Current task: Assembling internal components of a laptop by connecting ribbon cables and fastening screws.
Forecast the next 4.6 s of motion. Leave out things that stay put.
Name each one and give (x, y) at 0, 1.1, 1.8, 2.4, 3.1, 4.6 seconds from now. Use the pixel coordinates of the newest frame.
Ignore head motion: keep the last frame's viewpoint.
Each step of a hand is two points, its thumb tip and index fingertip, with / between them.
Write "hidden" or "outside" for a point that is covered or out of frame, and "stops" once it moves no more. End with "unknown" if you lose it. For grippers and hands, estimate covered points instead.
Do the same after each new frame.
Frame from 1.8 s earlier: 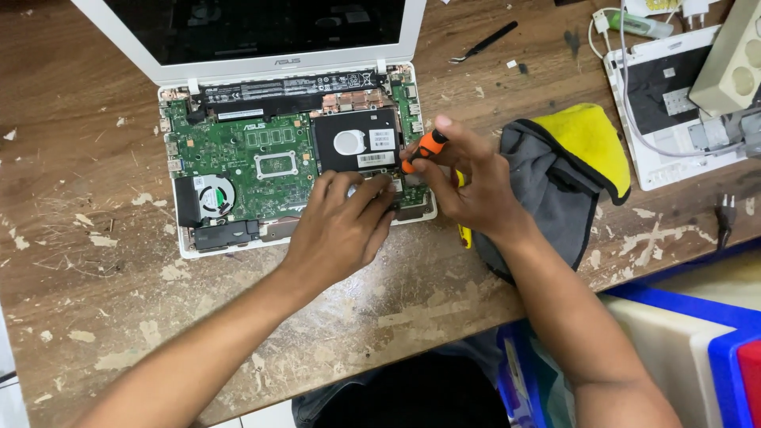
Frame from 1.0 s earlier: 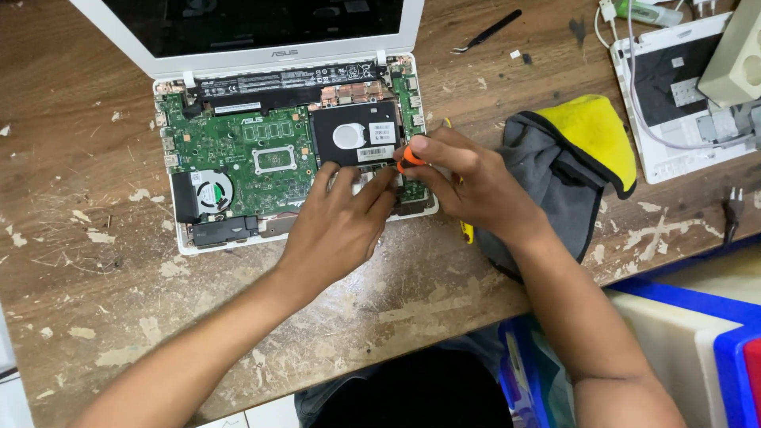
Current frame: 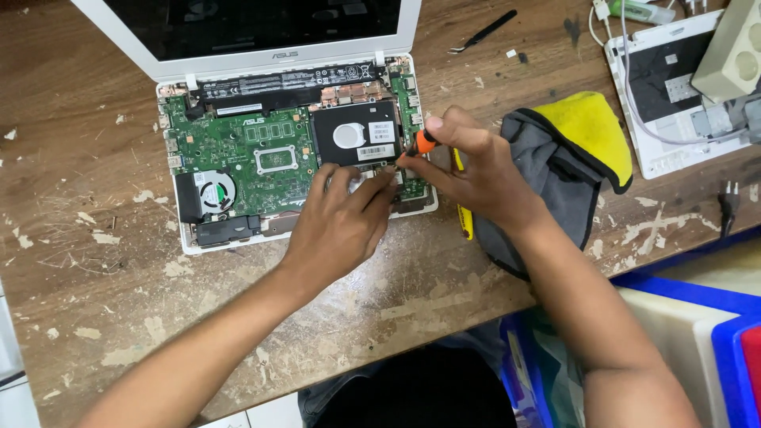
right hand: (413, 164)/(432, 123) (400, 172)/(417, 138) (398, 171)/(420, 129) (408, 165)/(425, 123) (405, 169)/(436, 117) (412, 170)/(431, 124)

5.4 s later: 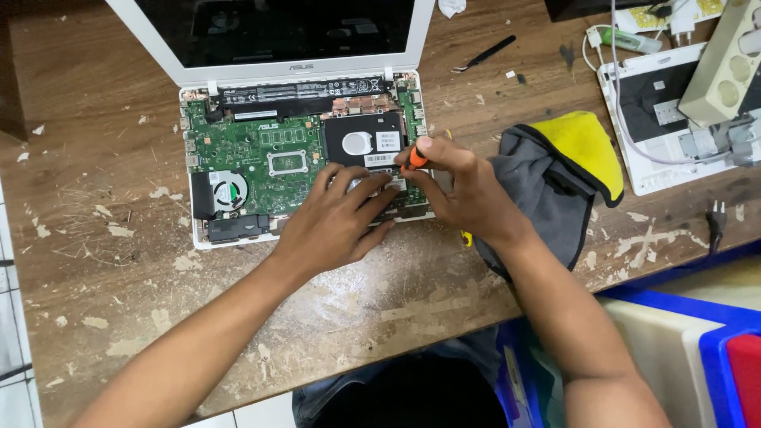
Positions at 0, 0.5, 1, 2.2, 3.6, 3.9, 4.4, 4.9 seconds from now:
orange and black screwdriver: (415, 158) (445, 143) (446, 140) (218, 209) (144, 203) (142, 210) (151, 219) (124, 209)
left hand: (392, 221)/(391, 195) (393, 223)/(392, 188) (395, 221)/(390, 192) (110, 264)/(104, 263) (118, 271)/(84, 244) (122, 273)/(98, 246) (114, 267)/(112, 262) (114, 263)/(107, 254)
right hand: (404, 175)/(421, 136) (420, 164)/(469, 117) (425, 159)/(477, 105) (199, 218)/(203, 203) (141, 214)/(137, 195) (141, 220)/(135, 204) (144, 226)/(143, 217) (122, 223)/(123, 206)

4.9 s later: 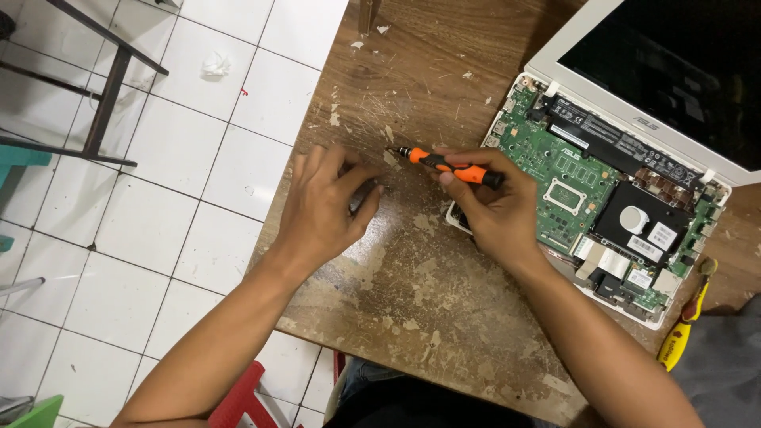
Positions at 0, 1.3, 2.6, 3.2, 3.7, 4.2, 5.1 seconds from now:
orange and black screwdriver: (447, 165) (555, 230) outside outside outside outside (760, 284)
left hand: (378, 190)/(377, 180) (507, 249)/(511, 247) (674, 308)/(691, 252) (626, 323)/(655, 276) (628, 321)/(655, 278) (631, 322)/(657, 283) (636, 325)/(654, 285)
right hand: (438, 175)/(447, 161) (578, 232)/(588, 214) outside (753, 275)/outside (731, 289)/outside (737, 289)/outside (710, 286)/outside

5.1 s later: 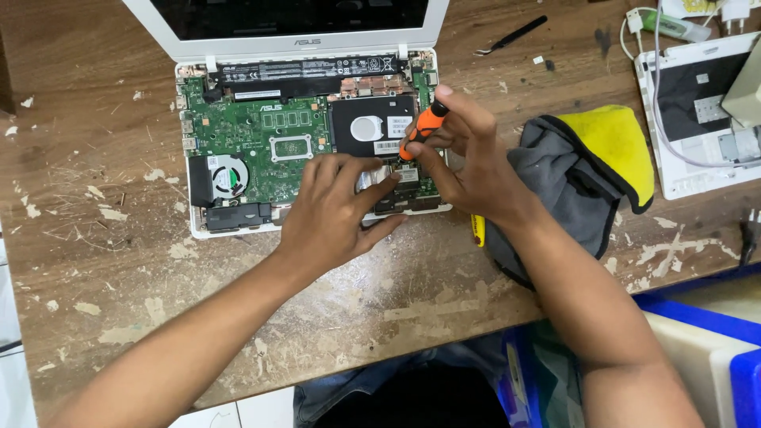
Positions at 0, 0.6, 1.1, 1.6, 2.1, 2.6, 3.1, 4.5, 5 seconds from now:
orange and black screwdriver: (422, 130) (417, 135) (439, 117) (431, 126) (434, 125) (434, 127) (439, 125) (420, 153) (413, 157)
opened white ASUS laptop: (310, 113) (310, 113) (310, 113) (310, 113) (310, 113) (310, 113) (310, 113) (331, 136) (419, 119)
left hand: (405, 221)/(398, 177) (404, 219)/(394, 184) (403, 213)/(387, 175) (381, 185)/(377, 180) (380, 190)/(375, 188) (382, 190)/(378, 186) (391, 195)/(382, 193) (173, 96)/(192, 108) (300, 56)/(304, 65)
right hand: (413, 153)/(441, 101) (412, 152)/(432, 95) (426, 140)/(471, 74) (421, 144)/(478, 73) (422, 144)/(482, 73) (429, 144)/(483, 77) (427, 135)/(483, 68) (407, 149)/(394, 108) (402, 152)/(395, 105)

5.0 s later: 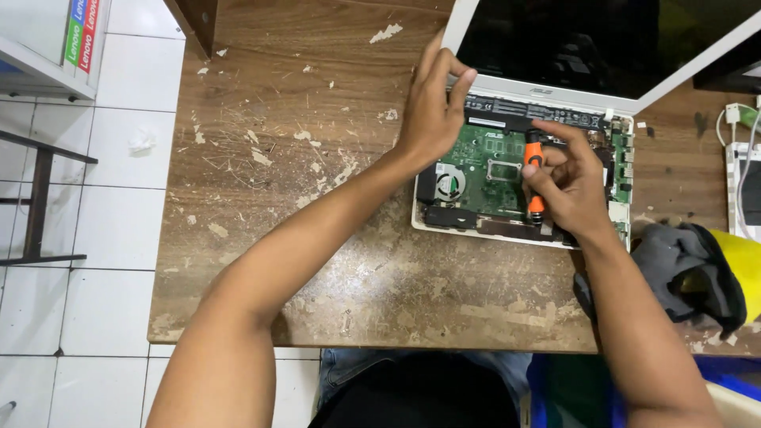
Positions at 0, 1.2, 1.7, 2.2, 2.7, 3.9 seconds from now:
orange and black screwdriver: (534, 174) (533, 174) (557, 170) (574, 161) (625, 184) (594, 180)
opened white ASUS laptop: (531, 146) (559, 147) stops
left hand: (468, 69)/(463, 77) (402, 132)/(399, 120) outside outside (503, 191)/(502, 186) (507, 206)/(511, 200)
right hand: (525, 167)/(533, 127) (526, 176)/(557, 120) (548, 168)/(577, 123) (563, 159)/(597, 114) (636, 182)/(681, 137) (610, 178)/(637, 144)

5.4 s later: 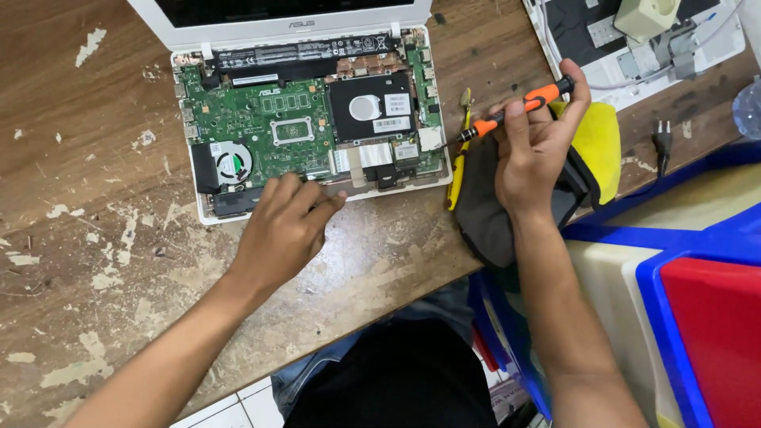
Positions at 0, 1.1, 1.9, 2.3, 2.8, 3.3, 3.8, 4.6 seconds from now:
orange and black screwdriver: (514, 111) (412, 114) (401, 125) (406, 117) (414, 114) (414, 111) (405, 118) (411, 116)
left hand: (332, 206)/(337, 194) (388, 214)/(387, 172) stops
right hand: (517, 104)/(562, 69) (402, 126)/(435, 72) (381, 148)/(406, 96) (385, 143)/(415, 82) (401, 135)/(422, 86) (394, 131)/(432, 75) (393, 138)/(413, 86) (396, 135)/(421, 85)

